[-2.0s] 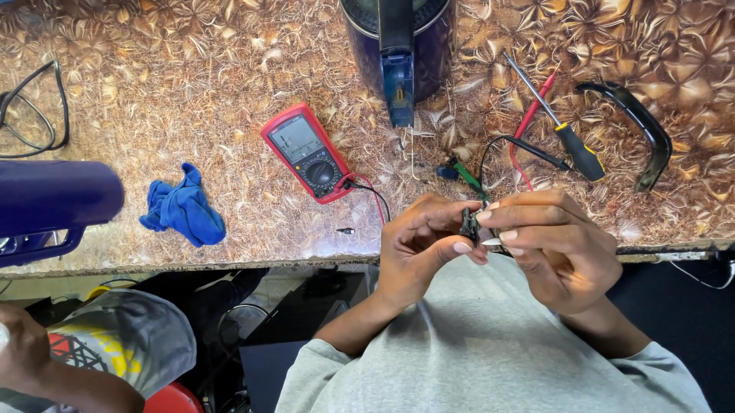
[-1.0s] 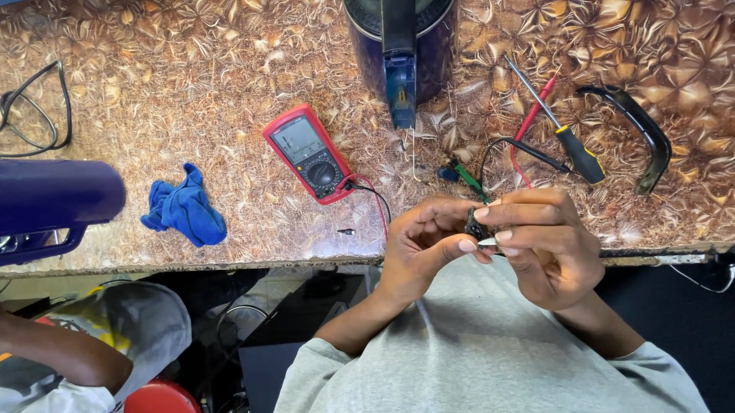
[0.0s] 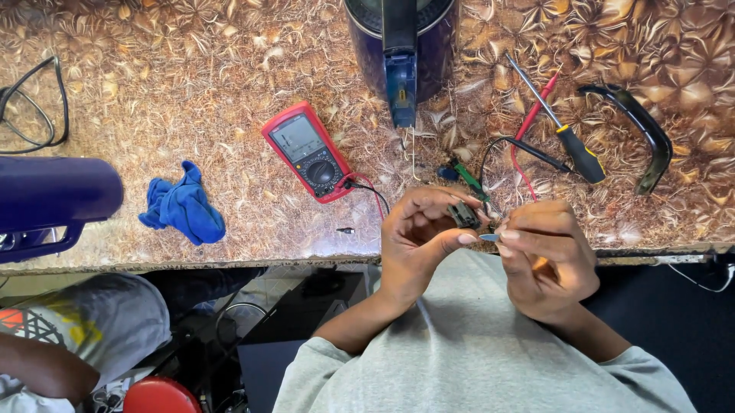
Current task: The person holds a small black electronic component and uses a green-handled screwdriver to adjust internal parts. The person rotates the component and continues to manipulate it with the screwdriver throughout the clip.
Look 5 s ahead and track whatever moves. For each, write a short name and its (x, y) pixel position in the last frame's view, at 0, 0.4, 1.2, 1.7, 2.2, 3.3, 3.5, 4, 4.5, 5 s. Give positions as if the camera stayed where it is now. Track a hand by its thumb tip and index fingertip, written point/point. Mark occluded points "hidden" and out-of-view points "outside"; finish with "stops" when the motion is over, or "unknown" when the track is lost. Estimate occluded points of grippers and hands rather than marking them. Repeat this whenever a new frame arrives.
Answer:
small black switch component: (464, 216) (471, 222) (482, 222) (474, 211) (473, 206) (473, 220) (472, 220) (464, 212) (468, 201) (471, 207)
small metal blade: (488, 237) (487, 231) (495, 229) (488, 220) hidden hidden hidden hidden hidden hidden
left hand: (474, 233)/(456, 199) (480, 242)/(462, 211) (484, 238)/(483, 201) (481, 230)/(478, 195) (472, 218)/(479, 190) (461, 229)/(476, 206) (457, 222)/(477, 206) (447, 212)/(469, 190) (448, 205)/(464, 182) (452, 204)/(470, 187)
right hand: (500, 243)/(504, 238) (495, 229)/(494, 225) (507, 215)/(493, 220) (497, 208)/(485, 208) (484, 214)/(481, 213) (481, 233)/(484, 231) (480, 231)/(483, 230) (470, 221)/(473, 219) stops

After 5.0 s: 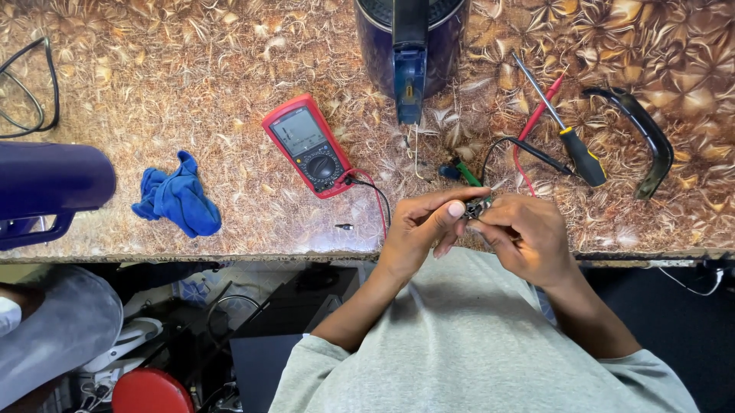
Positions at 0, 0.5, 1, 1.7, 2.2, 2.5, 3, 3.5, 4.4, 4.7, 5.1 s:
small black switch component: (477, 206) (474, 209) (473, 209) (465, 198) (467, 200) (471, 205) (466, 221) (460, 238) (482, 247) (487, 238) (487, 225)
left hand: (459, 203)/(477, 186) (455, 206)/(474, 189) (454, 204)/(476, 190) (451, 207)/(464, 180) (453, 205)/(467, 183) (458, 209)/(472, 189) (444, 212)/(482, 205) (436, 228)/(481, 231) (475, 262)/(488, 229) (481, 250)/(491, 218) (487, 238)/(487, 205)
right hand: (476, 218)/(477, 222) (477, 223)/(476, 226) (474, 219)/(477, 224) (493, 211)/(490, 201) (485, 209)/(481, 197) (493, 211)/(485, 202) (492, 224)/(493, 219) (479, 252)/(478, 253) (497, 251)/(489, 239) (503, 241)/(494, 235) (506, 225)/(498, 220)

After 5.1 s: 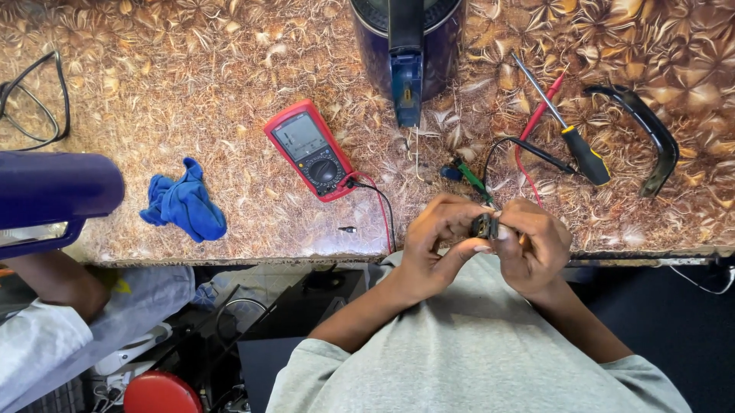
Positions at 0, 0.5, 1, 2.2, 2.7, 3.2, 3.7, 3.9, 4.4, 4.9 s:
small black switch component: (485, 227) (486, 234) (481, 223) (449, 191) (438, 189) (464, 210) (464, 218) (469, 218) (469, 220) (472, 224)
left hand: (484, 240)/(484, 207) (490, 248)/(487, 218) (476, 235)/(475, 208) (442, 196)/(458, 181) (432, 197)/(447, 179) (465, 223)/(466, 194) (472, 231)/(456, 204) (475, 229)/(465, 203) (469, 231)/(474, 202) (463, 230)/(479, 208)
right hand: (504, 226)/(496, 221) (503, 233)/(495, 233) (504, 218)/(492, 219) (532, 154)/(524, 185) (586, 163)/(568, 197) (490, 221)/(504, 197) (472, 235)/(475, 207) (472, 239)/(476, 207) (486, 220)/(483, 208) (492, 225)/(487, 222)

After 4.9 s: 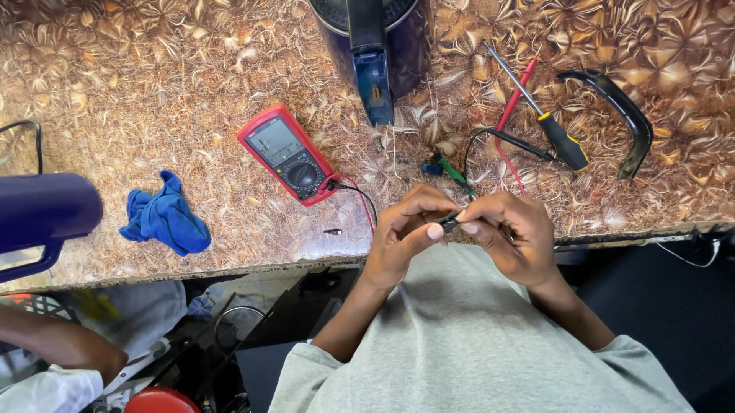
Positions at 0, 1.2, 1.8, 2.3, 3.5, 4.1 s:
small black switch component: (449, 221) (446, 219) (440, 224) (433, 229) (395, 193) (400, 182)
left hand: (439, 229)/(455, 205) (435, 225)/(455, 204) (425, 219)/(457, 179) (433, 242)/(440, 166) (375, 186)/(397, 169) (379, 187)/(392, 160)
right hand: (470, 222)/(464, 219) (467, 222)/(462, 221) (448, 227)/(443, 224) (451, 230)/(448, 225) (460, 111)/(454, 105) (406, 196)/(410, 171)

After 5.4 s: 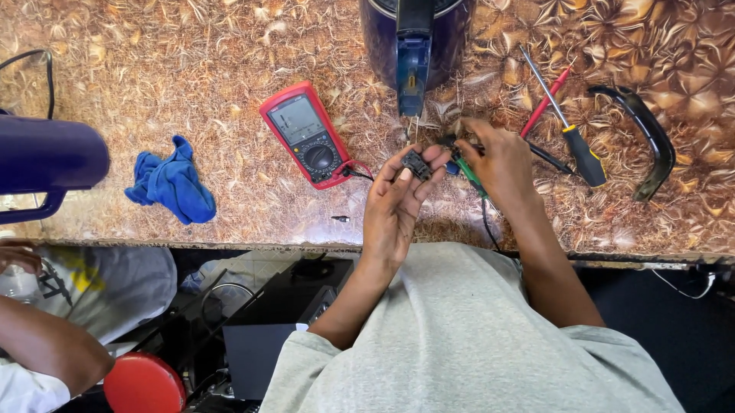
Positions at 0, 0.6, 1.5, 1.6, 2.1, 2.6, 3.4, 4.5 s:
small black switch component: (417, 165) (436, 167) (462, 157) (460, 159) (453, 175) (446, 223) (458, 243) (462, 243)
left hand: (409, 175)/(417, 142) (428, 176)/(434, 153) (412, 169)/(413, 142) (417, 162)/(418, 142) (424, 164)/(445, 152) (463, 243)/(449, 207) (475, 259)/(459, 224) (476, 258)/(459, 227)
right hand: (459, 145)/(463, 127) (438, 191)/(455, 175) (465, 177)/(478, 171) (462, 179)/(478, 172) (459, 195)/(473, 182) (508, 244)/(499, 179) (492, 240)/(486, 239) (487, 242)/(480, 235)

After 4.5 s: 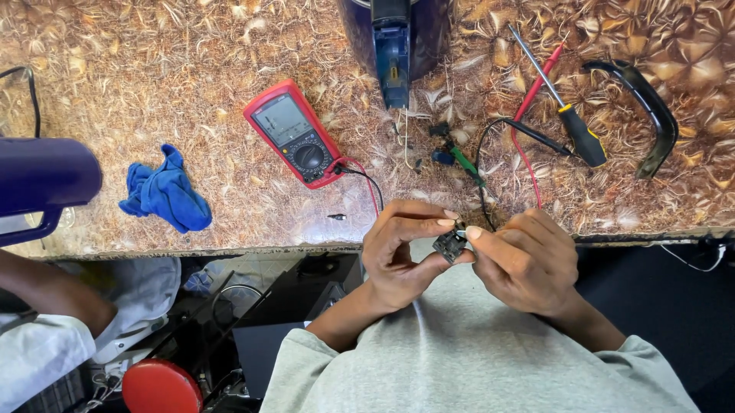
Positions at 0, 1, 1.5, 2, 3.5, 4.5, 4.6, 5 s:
small black switch component: (450, 243) (457, 237) (457, 234) (459, 235) (429, 210) (448, 221) (450, 223) (444, 222)
green-handled screwdriver: (465, 162) (465, 162) (465, 162) (465, 162) (458, 172) (585, 254) (589, 256) (547, 289)
small metal blade: (462, 234) (469, 233) (469, 229) (469, 228) hidden (488, 169) stops
left hand: (465, 258)/(446, 227) (468, 252)/(456, 219) (467, 249)/(456, 217) (473, 247)/(455, 217) (434, 225)/(425, 192) (454, 235)/(444, 206) (455, 237)/(446, 208) (453, 236)/(437, 212)
right hand: (478, 240)/(470, 234) (484, 241)/(469, 225) (483, 234)/(469, 221) (486, 230)/(474, 221) (476, 189)/(486, 182) (523, 244)/(541, 231) (524, 244)/(542, 233) (500, 263)/(512, 247)

